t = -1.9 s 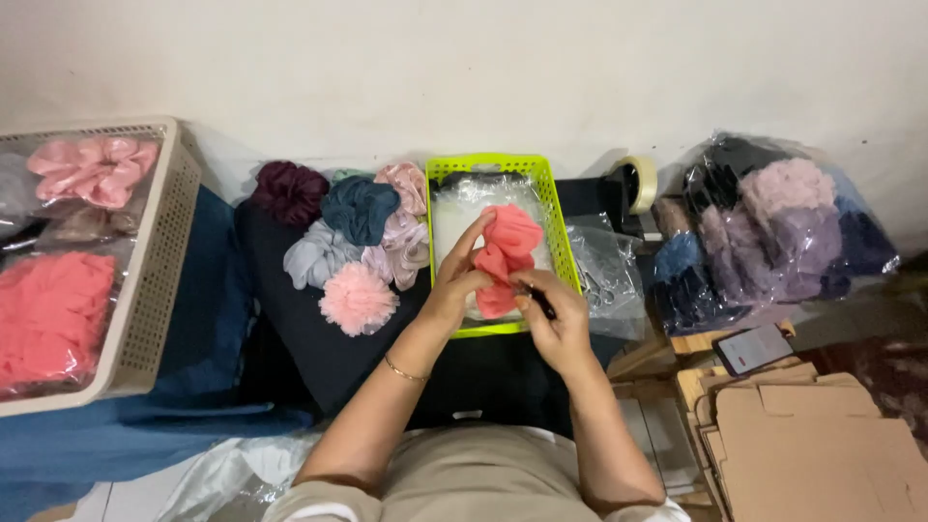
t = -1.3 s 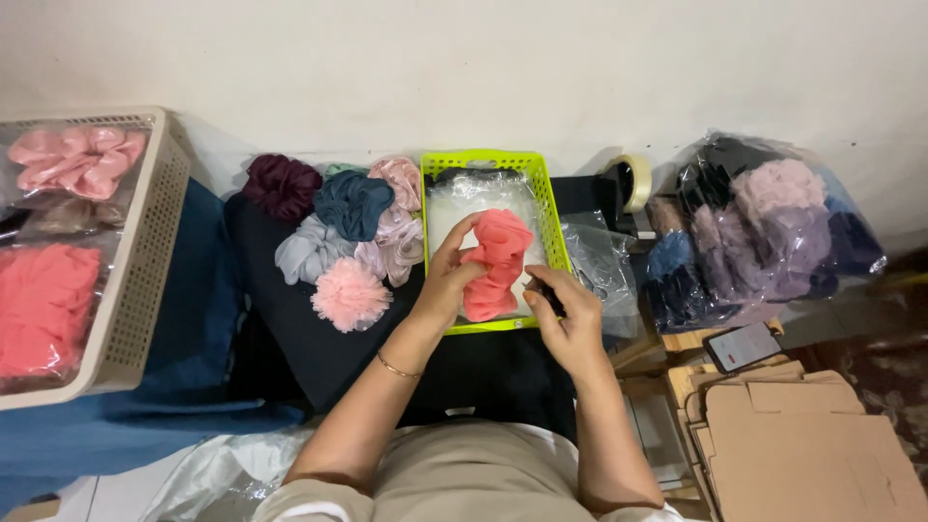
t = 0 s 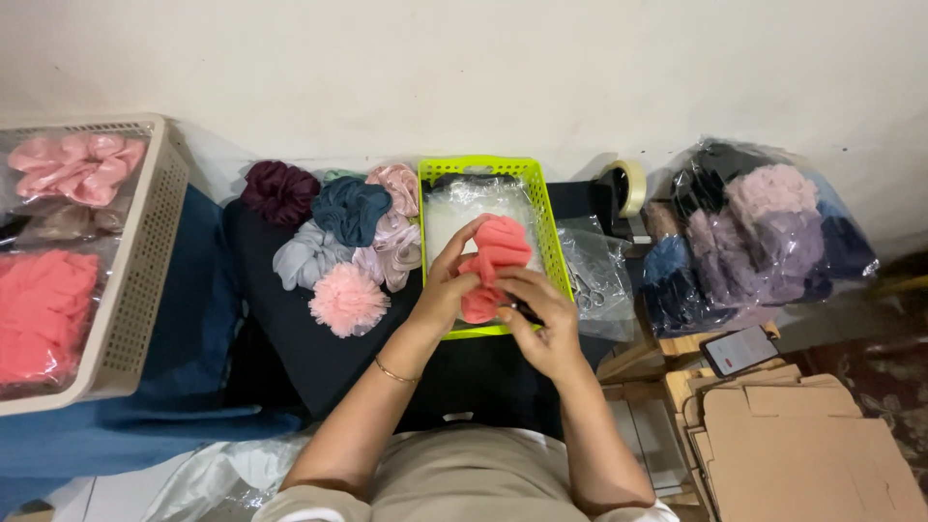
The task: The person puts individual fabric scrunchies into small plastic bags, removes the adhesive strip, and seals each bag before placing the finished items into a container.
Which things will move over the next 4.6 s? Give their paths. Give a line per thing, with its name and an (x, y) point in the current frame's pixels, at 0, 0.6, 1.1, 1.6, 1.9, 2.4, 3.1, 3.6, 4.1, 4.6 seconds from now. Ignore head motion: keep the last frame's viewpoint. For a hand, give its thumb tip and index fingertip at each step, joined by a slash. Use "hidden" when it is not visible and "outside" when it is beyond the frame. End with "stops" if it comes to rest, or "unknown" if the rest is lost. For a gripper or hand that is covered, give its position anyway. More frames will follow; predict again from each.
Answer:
black thread snips: (523, 309) (531, 300) (539, 290) (546, 291) (533, 295) (536, 281) (520, 303) (534, 298) (537, 292) (529, 298)
right hand: (496, 305)/(495, 280) (511, 295)/(512, 272) (524, 279)/(525, 259) (529, 279)/(527, 263) (520, 286)/(515, 270) (519, 271)/(521, 249) (503, 296)/(497, 278) (518, 288)/(512, 276) (517, 281)/(511, 260) (506, 290)/(509, 269)

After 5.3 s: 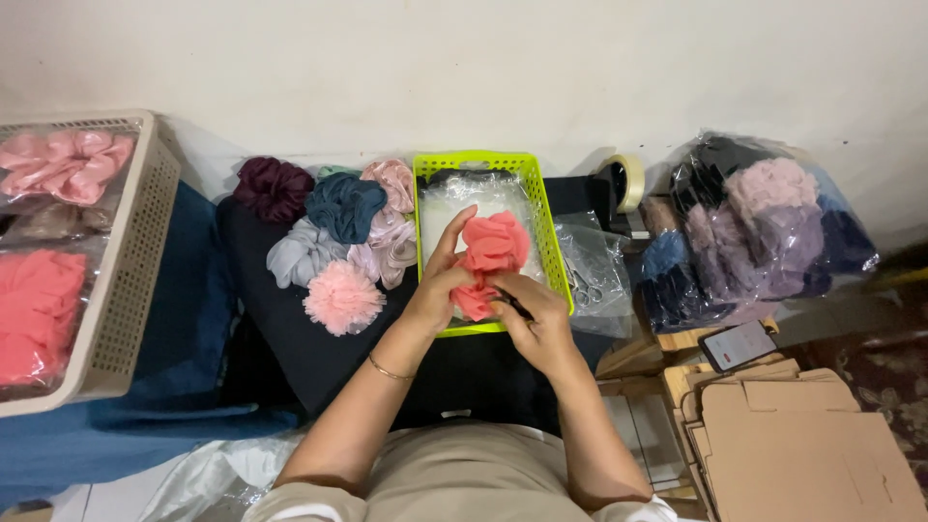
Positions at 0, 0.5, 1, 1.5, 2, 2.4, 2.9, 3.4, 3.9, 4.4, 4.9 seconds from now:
black thread snips: (515, 304) (530, 295) (523, 299) (534, 296) (511, 305) (538, 296) (544, 298) (520, 306) hidden hidden hidden
left hand: (475, 278)/(470, 216) (481, 281)/(479, 218) (481, 281)/(476, 216) (493, 284)/(484, 218) (478, 274)/(480, 217) (476, 283)/(480, 222) (481, 288)/(487, 222) (486, 273)/(479, 219) (470, 288)/(475, 223) (470, 288)/(475, 219) (475, 289)/(484, 223)
right hand: (487, 301)/(489, 278) (511, 279)/(507, 268) (504, 293)/(502, 277) (515, 283)/(513, 271) (497, 302)/(493, 284) (524, 290)/(523, 266) (527, 283)/(520, 273) (500, 303)/(497, 284) (541, 268)/(529, 263) (551, 269)/(544, 251) (554, 266)/(545, 248)

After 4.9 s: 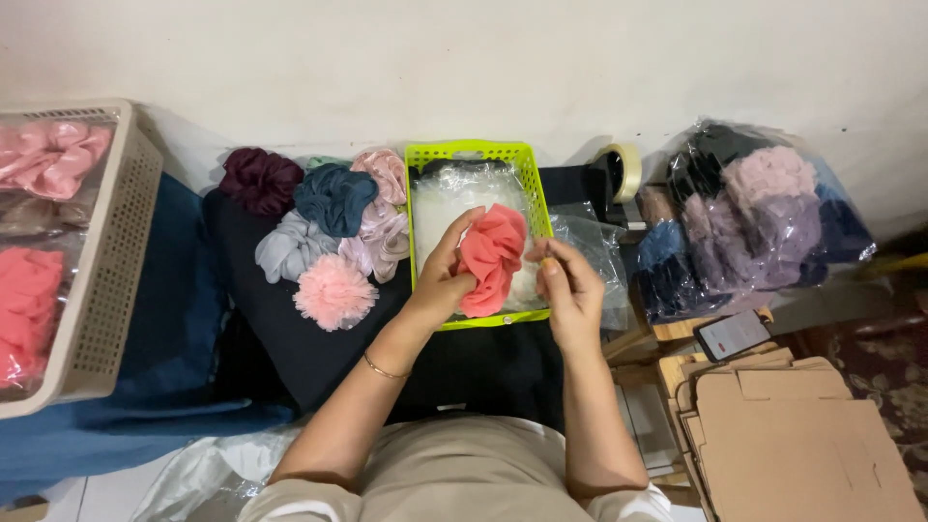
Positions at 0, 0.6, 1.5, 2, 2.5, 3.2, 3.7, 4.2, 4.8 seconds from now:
black thread snips: hidden (548, 275) (556, 282) (524, 299) (541, 286) (534, 285) (548, 276) (517, 304) (530, 293)
left hand: (470, 282)/(479, 215) (478, 270)/(496, 254) (488, 274)/(493, 227) (482, 277)/(495, 239) (486, 264)/(495, 255) (483, 273)/(492, 234) (474, 272)/(485, 222) (472, 258)/(479, 254) (494, 276)/(492, 266)
right hand: (550, 258)/(542, 240) (534, 262)/(523, 245) (539, 264)/(530, 254) (496, 293)/(496, 273) (522, 276)/(517, 258) (516, 276)/(514, 265) (532, 267)/(528, 247) (489, 302)/(488, 277) (518, 265)/(517, 252)

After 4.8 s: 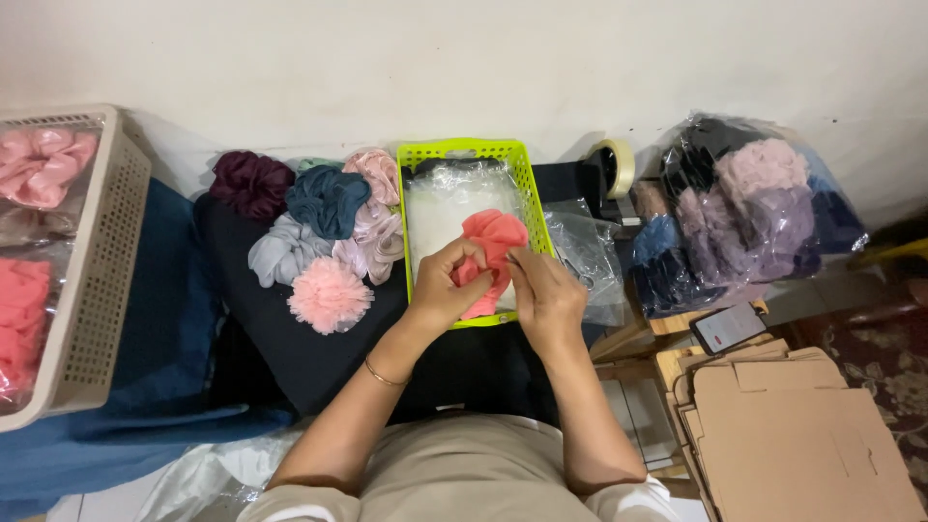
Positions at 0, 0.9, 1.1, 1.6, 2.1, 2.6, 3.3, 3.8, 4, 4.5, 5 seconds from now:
coral fabric scrunchie: (490, 260) (485, 261) (481, 254) (487, 253) (486, 259) (485, 259) (472, 255) stops
black thread snips: (523, 294) (543, 277) (523, 289) (530, 276) (528, 287) (540, 284) (496, 305) (512, 294) (509, 296) (506, 291) (525, 281)
left hand: (487, 277)/(485, 267) (481, 272)/(476, 236) (475, 268)/(467, 226) (477, 277)/(477, 251) (478, 279)/(473, 262) (476, 280)/(473, 265) (450, 237)/(461, 202) (463, 266)/(465, 206) (471, 260)/(464, 208) (478, 269)/(468, 204) (467, 270)/(457, 211)
right hand: (511, 265)/(510, 252) (525, 266)/(526, 247) (496, 278)/(500, 256) (514, 259)/(509, 248) (510, 278)/(509, 255) (525, 266)/(516, 257) (468, 303)/(469, 279) (491, 289)/(490, 264) (489, 293)/(484, 267) (488, 282)/(486, 270) (504, 273)/(503, 254)

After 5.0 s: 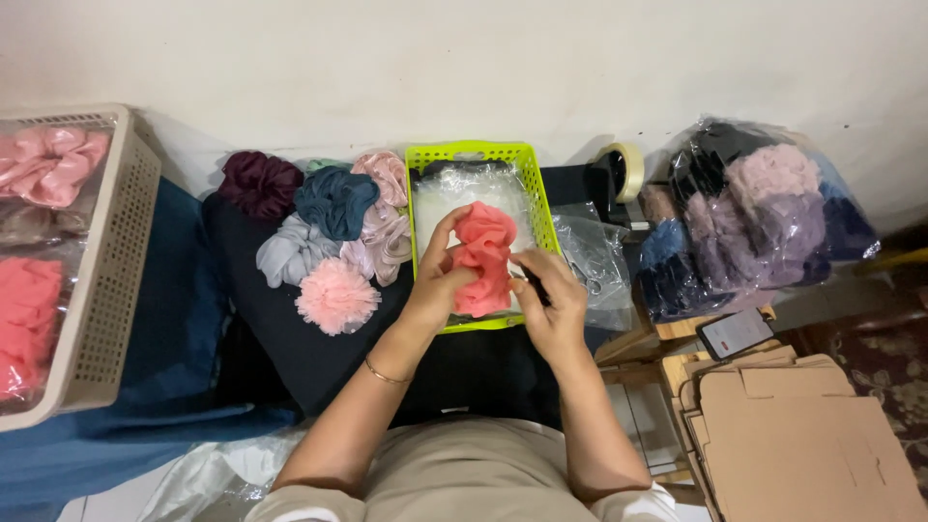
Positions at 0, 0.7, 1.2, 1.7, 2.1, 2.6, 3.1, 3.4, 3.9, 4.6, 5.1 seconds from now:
coral fabric scrunchie: (483, 260) (489, 260) (491, 252) (487, 250) (489, 253) (488, 258) (490, 275) (453, 246) (425, 229) (565, 203) (570, 217)
black thread snips: (534, 284) (524, 281) (506, 290) (514, 293) (534, 278) (558, 261) (551, 261) (553, 269) (520, 304) (481, 345) (481, 345)
left hand: (475, 272)/(466, 212) (473, 279)/(470, 214) (486, 288)/(480, 215) (474, 274)/(461, 211) (481, 274)/(466, 210) (472, 275)/(468, 215) (481, 265)/(463, 209) (459, 224)/(449, 206) (408, 208)/(407, 203) (491, 195)/(508, 151) (479, 275)/(463, 218)
right hand: (512, 276)/(511, 256) (506, 277)/(506, 253) (484, 279)/(488, 258) (486, 286)/(484, 265) (524, 272)/(512, 250) (531, 258)/(547, 218) (510, 263)/(523, 230) (532, 265)/(531, 235) (476, 352)/(464, 340) (558, 214)/(598, 184) (570, 216)/(598, 197)

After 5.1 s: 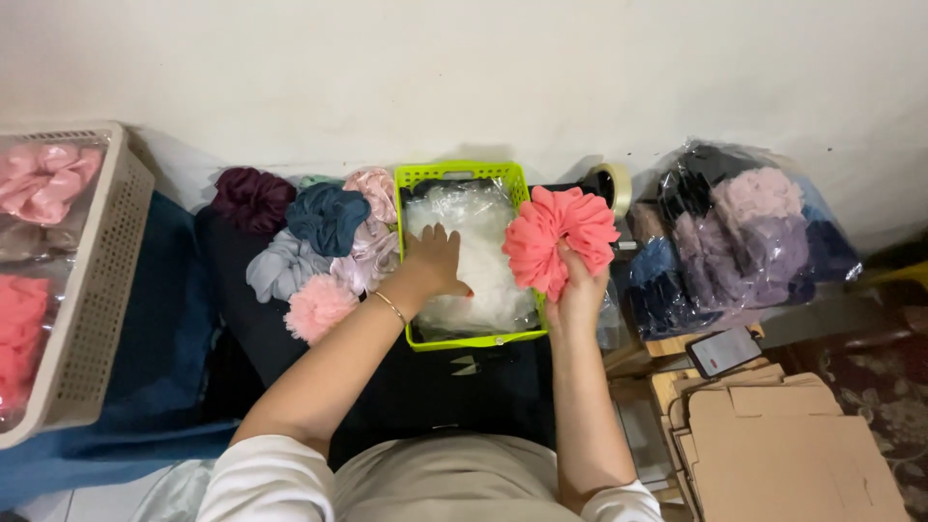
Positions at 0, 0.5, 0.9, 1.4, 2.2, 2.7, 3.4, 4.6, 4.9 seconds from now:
coral fabric scrunchie: (560, 239) (562, 241) (528, 264) (459, 275) (462, 324) (525, 326) (520, 338) (527, 383) (512, 374)
small clear plastic bag: (471, 254) (472, 252) (456, 215) (440, 203) (340, 215) (398, 230) (426, 254) (459, 296) (459, 317)
left hand: (471, 295)/(455, 237) (453, 257)/(452, 265) (431, 198)/(438, 200) (437, 191)/(441, 198) (347, 203)/(345, 215) (391, 216)/(399, 220) (341, 208)/(342, 180) (466, 283)/(476, 249) (457, 291)/(468, 272)
right hand: (560, 239)/(588, 220) (560, 240)/(589, 221) (524, 258)/(530, 236) (447, 269)/(453, 229) (464, 313)/(452, 273) (539, 292)/(507, 266) (496, 301)/(495, 296) (488, 371)/(487, 301) (485, 346)/(474, 334)

